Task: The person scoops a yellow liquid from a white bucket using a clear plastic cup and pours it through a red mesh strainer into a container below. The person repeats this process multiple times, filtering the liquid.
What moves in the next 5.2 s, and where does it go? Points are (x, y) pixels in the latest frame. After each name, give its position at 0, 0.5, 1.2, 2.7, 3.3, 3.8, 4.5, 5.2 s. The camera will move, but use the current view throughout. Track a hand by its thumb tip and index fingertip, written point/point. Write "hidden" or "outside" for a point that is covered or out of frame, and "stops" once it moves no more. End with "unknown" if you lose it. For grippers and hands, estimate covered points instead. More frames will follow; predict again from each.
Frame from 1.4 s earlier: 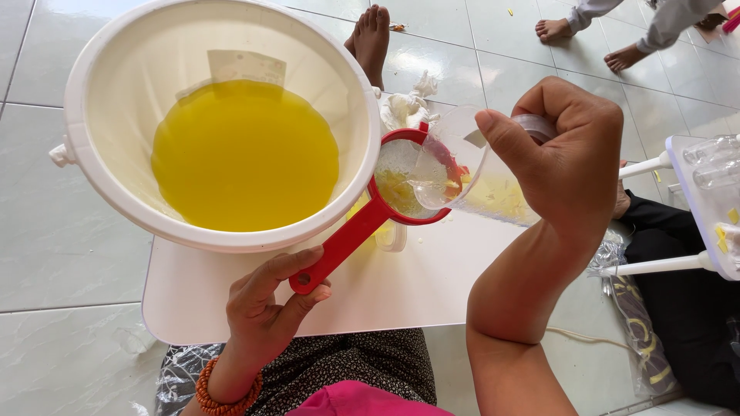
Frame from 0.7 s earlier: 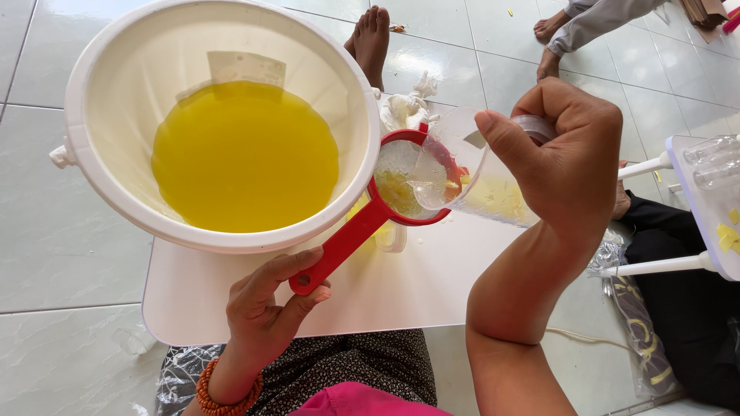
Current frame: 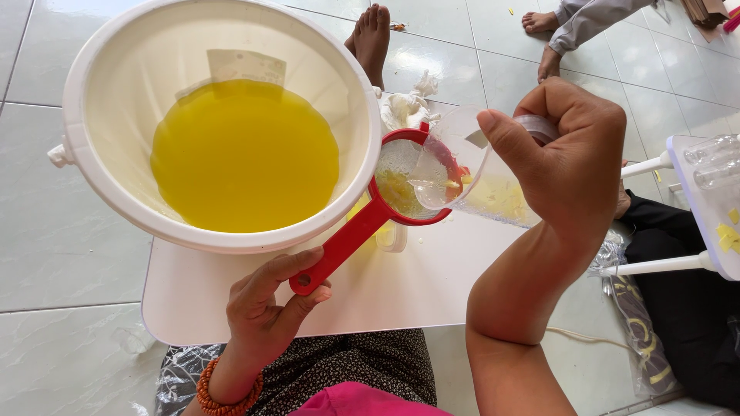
right hand: (484, 118)/(518, 131) (481, 117)/(514, 128) (480, 117)/(515, 131) (478, 117)/(514, 133) (474, 116)/(510, 132) (470, 117)/(506, 133) (469, 116)/(505, 132) (464, 118)/(502, 132)

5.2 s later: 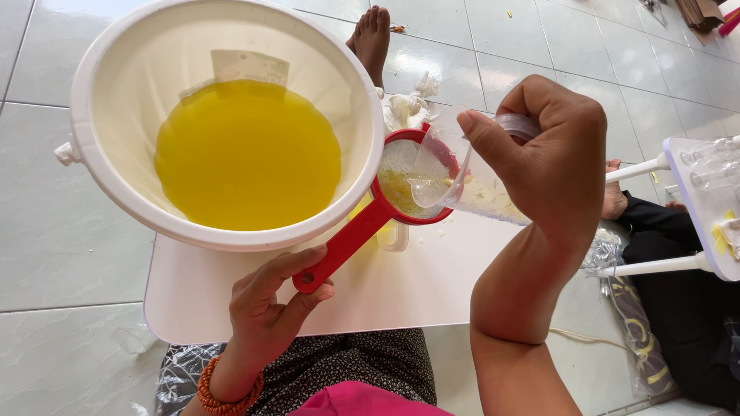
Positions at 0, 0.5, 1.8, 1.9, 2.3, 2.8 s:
clear plastic measuring cup: (472, 170) (470, 170) (465, 173) (464, 174) (467, 173) (504, 168)
right hand: (464, 118)/(501, 131) (461, 120)/(500, 133) (453, 124)/(492, 136) (451, 127)/(490, 138) (456, 125)/(495, 137) (510, 121)/(548, 144)

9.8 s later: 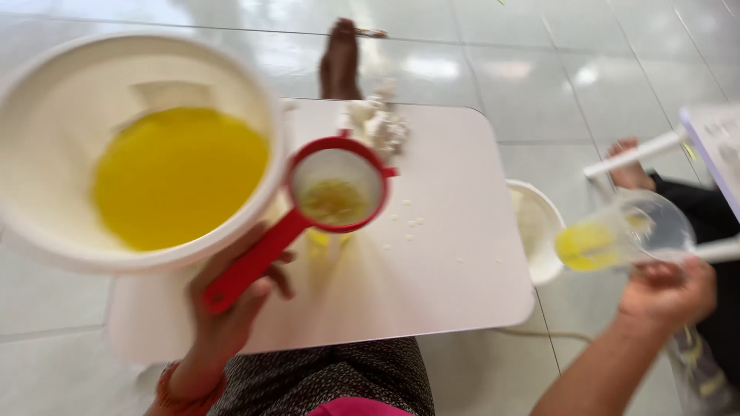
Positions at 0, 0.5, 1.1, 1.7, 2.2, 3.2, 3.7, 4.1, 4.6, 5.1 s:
clear plastic measuring cup: (624, 235) (622, 166) (453, 147) (403, 150) (398, 153) (393, 154) stops
red mesh strainer: (312, 210) (298, 233) (291, 235) (297, 233) (296, 233) stops
left hand: (270, 286)/(260, 229) (272, 301)/(264, 249) (264, 301)/(253, 259) stops
right hand: (696, 263)/(687, 264) (721, 171)/(706, 161) (528, 93)/(533, 109) (452, 96)/(453, 107) (433, 98)/(439, 113) (426, 101)/(432, 116) stops

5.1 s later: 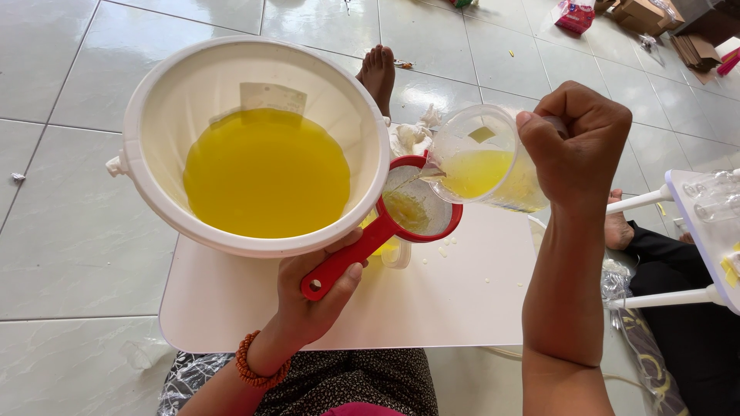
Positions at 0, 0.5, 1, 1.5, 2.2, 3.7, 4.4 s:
right hand: (529, 117)/(535, 132) (530, 117)/(537, 134) (527, 116)/(535, 132) (524, 116)/(531, 134) (521, 115)/(529, 132) (515, 117)/(524, 133) (513, 118)/(522, 133)

